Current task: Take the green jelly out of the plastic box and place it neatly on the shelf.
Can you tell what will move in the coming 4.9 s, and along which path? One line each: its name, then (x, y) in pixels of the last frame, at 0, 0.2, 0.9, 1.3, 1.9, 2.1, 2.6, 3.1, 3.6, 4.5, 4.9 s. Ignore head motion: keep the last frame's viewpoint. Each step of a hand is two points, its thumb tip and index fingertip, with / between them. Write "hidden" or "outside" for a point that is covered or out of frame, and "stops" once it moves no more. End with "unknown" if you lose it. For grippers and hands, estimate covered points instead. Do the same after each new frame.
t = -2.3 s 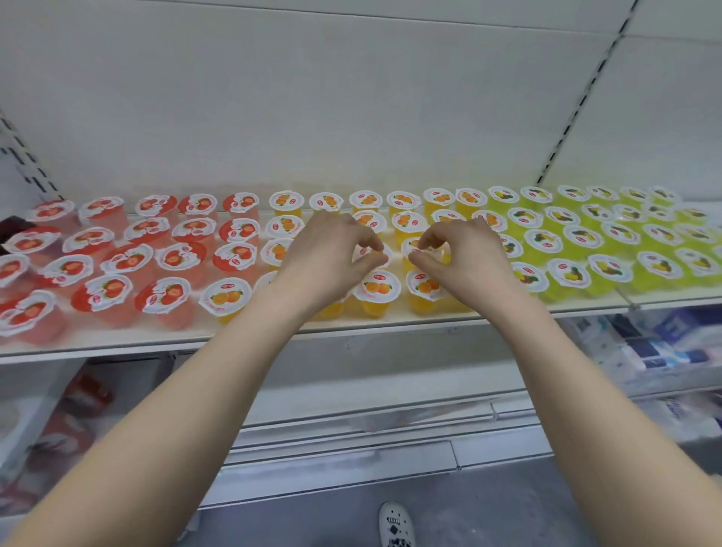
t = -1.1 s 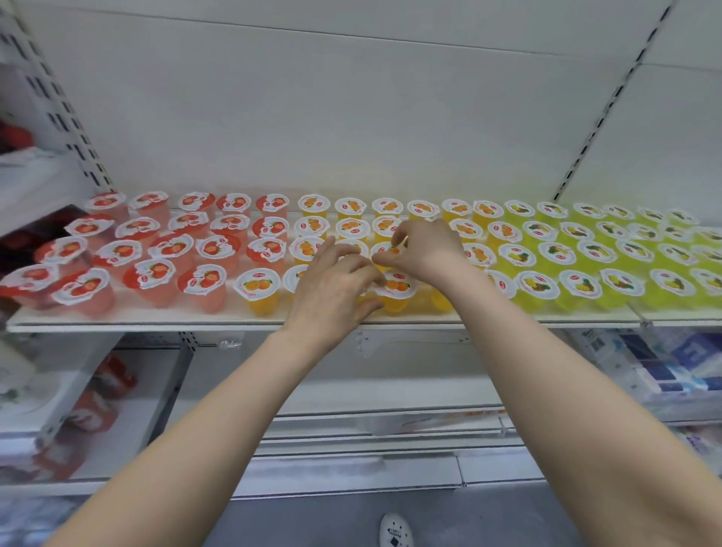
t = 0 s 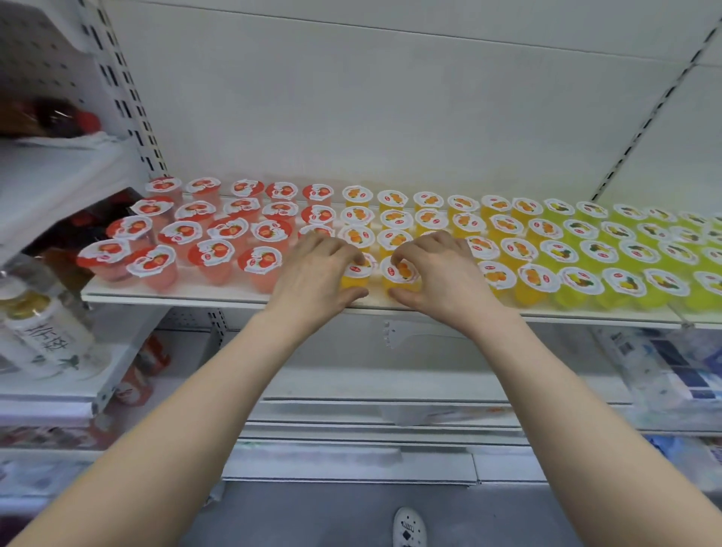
red strawberry jelly cup: (155, 268) (155, 268) (155, 268) (155, 268) (155, 268) (155, 268) (155, 268) (155, 268) (155, 268) (170, 265) (175, 265)
left hand: (363, 292)/(355, 264) (355, 286)/(352, 269) (366, 239)/(354, 237) (281, 206)/(281, 201) (271, 209)/(281, 211) (270, 210)/(280, 207) (279, 227)/(280, 218) (274, 221)/(272, 220) (273, 275)/(263, 252) (166, 282)/(168, 250) (162, 276)/(166, 256)
right hand: (390, 290)/(398, 264) (396, 288)/(401, 263) (386, 243)/(393, 234) (350, 201)/(356, 197) (304, 205)/(321, 204) (302, 203)/(320, 202) (290, 227)/(315, 222) (294, 223)/(308, 229) (307, 285)/(311, 253) (194, 268)/(220, 250) (205, 278)/(218, 258)

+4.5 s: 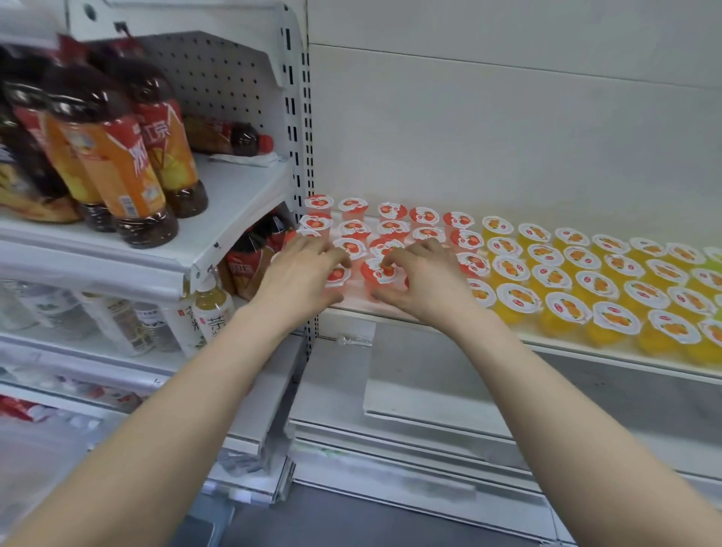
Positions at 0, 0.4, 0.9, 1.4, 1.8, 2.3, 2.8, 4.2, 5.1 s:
left hand: (342, 295)/(345, 266) (334, 288)/(339, 271) (351, 248)/(346, 231) (357, 252)/(354, 229) (361, 226)/(352, 208) (366, 229)/(358, 214) (360, 203)/(352, 195) (372, 206)/(364, 199) (360, 222)/(352, 213)
right hand: (372, 286)/(388, 270) (379, 296)/(387, 278) (385, 246)/(395, 240) (371, 255)/(384, 245) (388, 222)/(399, 220) (380, 226)/(395, 224) (392, 200)/(400, 203) (399, 205)/(397, 206) (375, 224)/(386, 221)

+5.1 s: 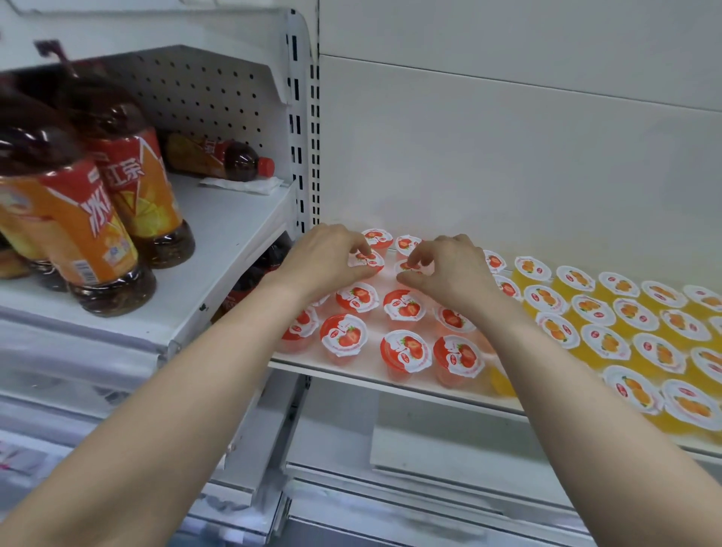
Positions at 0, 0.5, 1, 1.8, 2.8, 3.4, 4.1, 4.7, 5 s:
left hand: (378, 270)/(367, 255) (381, 309)/(369, 281) (332, 246)/(326, 230) (347, 238)/(336, 218) (378, 308)/(370, 279) (332, 290)/(324, 268) (307, 305)/(305, 296) (302, 346)/(302, 325) (312, 336)/(313, 308)
right hand: (396, 272)/(407, 265) (389, 309)/(406, 290) (386, 242)/(382, 237) (387, 242)/(375, 236) (392, 308)/(403, 292) (355, 300)/(364, 292) (327, 332)/(349, 318) (341, 361)/(354, 332) (354, 334)/(370, 311)

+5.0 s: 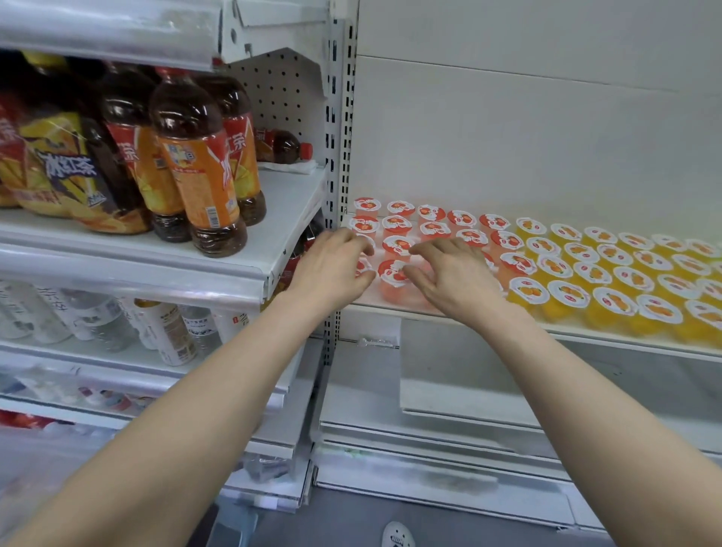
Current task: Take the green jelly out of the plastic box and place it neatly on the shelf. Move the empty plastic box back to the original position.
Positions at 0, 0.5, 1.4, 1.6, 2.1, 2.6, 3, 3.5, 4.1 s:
clear plastic box with orange latches: (39, 479) (39, 479) (39, 479) (39, 479) (68, 520) outside outside hidden hidden
left hand: (374, 270)/(371, 251) (432, 280)/(433, 257) outside/(18, 515) outside outside outside unknown
right hand: (407, 267)/(414, 254) (502, 293)/(513, 272) outside/(206, 460) outside/(43, 488) (22, 468)/(12, 424) outside outside unknown

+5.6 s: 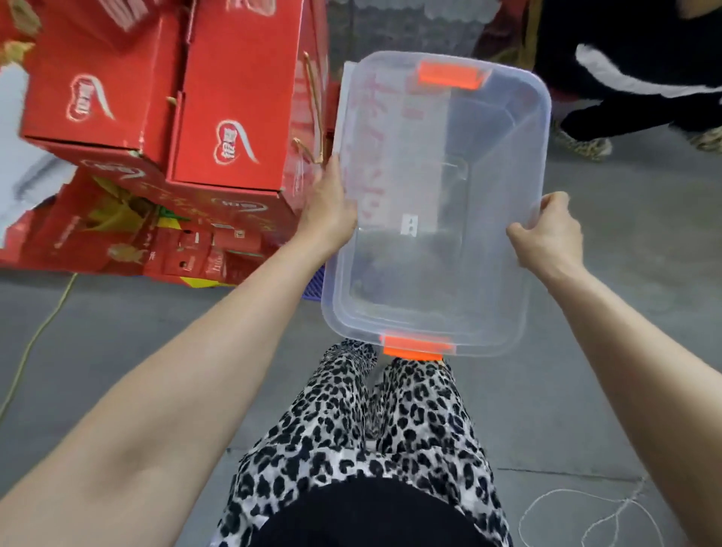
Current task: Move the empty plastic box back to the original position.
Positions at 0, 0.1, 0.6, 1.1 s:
clear plastic box with orange latches: (437, 209) (435, 180) (418, 104) (415, 107)
left hand: (344, 201)/(339, 157) (343, 177)/(339, 134) (331, 104)/(323, 62) (347, 127)/(343, 100)
right hand: (513, 227)/(534, 214) (507, 197)/(525, 186) (474, 127)/(490, 122) (467, 128)/(486, 120)

